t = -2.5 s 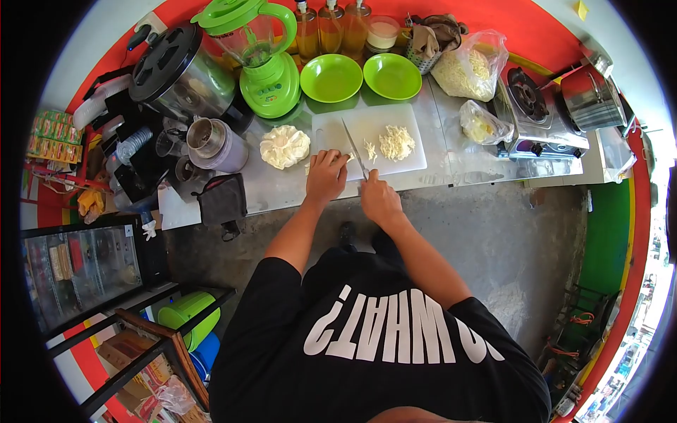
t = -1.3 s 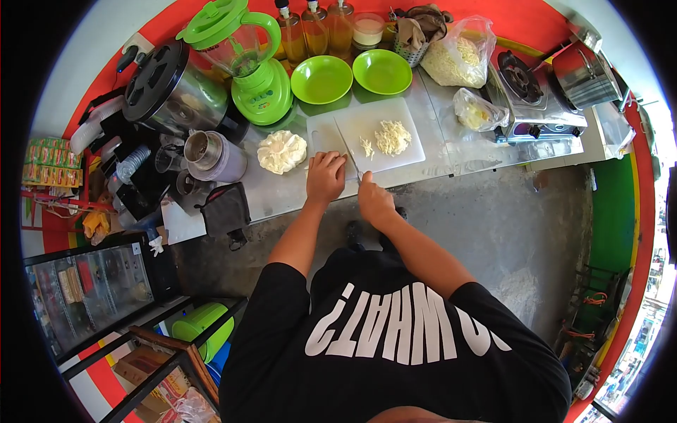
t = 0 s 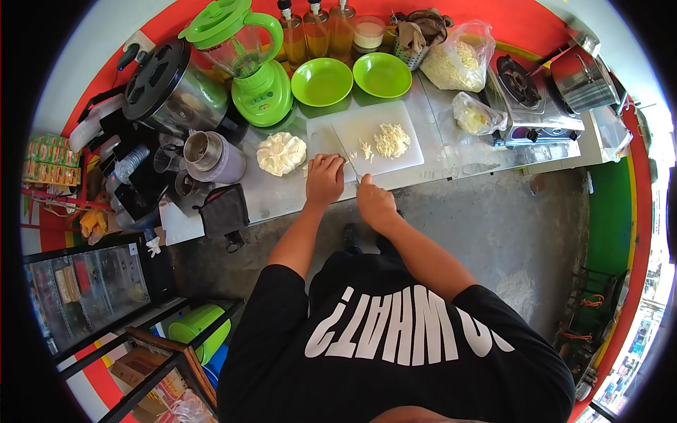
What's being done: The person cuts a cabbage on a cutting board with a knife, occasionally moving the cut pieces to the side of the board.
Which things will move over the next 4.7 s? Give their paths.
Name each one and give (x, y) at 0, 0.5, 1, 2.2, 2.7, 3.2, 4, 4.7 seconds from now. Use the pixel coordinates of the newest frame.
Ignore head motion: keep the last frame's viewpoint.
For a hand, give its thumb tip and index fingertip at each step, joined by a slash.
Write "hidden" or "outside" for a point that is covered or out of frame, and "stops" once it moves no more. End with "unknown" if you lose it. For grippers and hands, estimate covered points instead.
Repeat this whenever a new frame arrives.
kitchen knife: (348, 155) (347, 159) (347, 159) (340, 149) (343, 152) (375, 147) (371, 154) (367, 160)
chopped cabbage shreds: (366, 149) (366, 149) (366, 149) (366, 149) (366, 149) (400, 143) (386, 142) (386, 142)
left hand: (342, 166)/(344, 163) (342, 167)/(343, 163) (342, 167)/(343, 162) (342, 166)/(342, 162) (342, 167)/(341, 160) (344, 164)/(343, 160) (364, 169)/(366, 165) (359, 204)/(363, 162)
right hand: (365, 194)/(369, 185) (363, 195)/(368, 185) (364, 193)/(367, 183) (359, 189)/(362, 181) (366, 191)/(368, 180) (392, 181)/(400, 171) (393, 180)/(399, 174) (397, 189)/(396, 176)

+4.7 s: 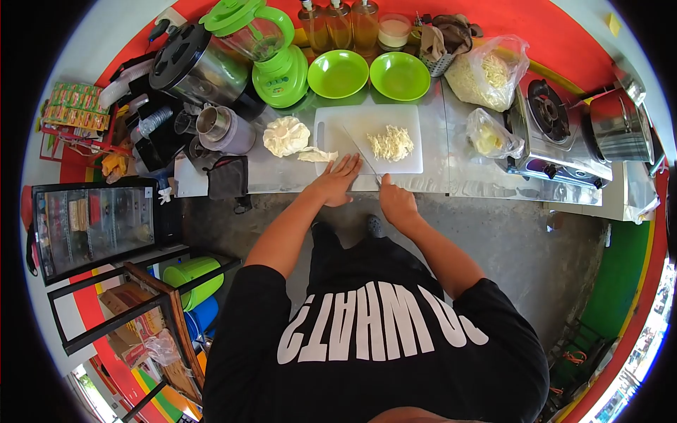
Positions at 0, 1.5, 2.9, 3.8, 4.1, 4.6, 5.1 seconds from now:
kitchen knife: (365, 159) (359, 150) (352, 142) (352, 142) (351, 143) (351, 144) (358, 143)
left hand: (347, 199)/(360, 160) (349, 192)/(356, 158) (345, 191)/(356, 159) (346, 188)/(354, 157) stops
right hand: (387, 193)/(391, 180) (381, 191)/(385, 177) (371, 184)/(376, 170) (371, 185)/(377, 169) (371, 185)/(377, 167) (368, 186)/(375, 171) (378, 179)/(382, 169)

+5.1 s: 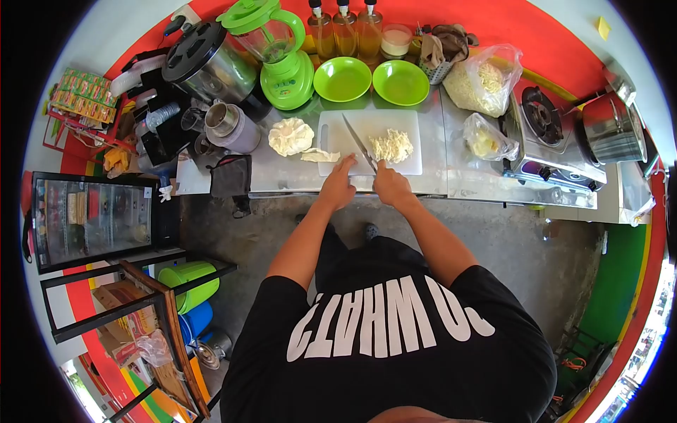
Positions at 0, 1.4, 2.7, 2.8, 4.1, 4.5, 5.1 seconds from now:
kitchen knife: (361, 145) (367, 166) (359, 154) (357, 153) (353, 147) stops
cabbage leaf strip: (319, 155) (343, 160) (350, 160) (351, 159) hidden (350, 160) (350, 158)
left hand: (350, 185)/(355, 164) (334, 167)/(341, 159) (339, 165)/(352, 159) (339, 164)/(351, 159) unknown
right hand: (379, 179)/(383, 170) (373, 194)/(383, 196) (374, 188)/(383, 186) (373, 185)/(382, 183) (368, 184)/(373, 177) (367, 185)/(372, 177) (364, 181)/(369, 173)

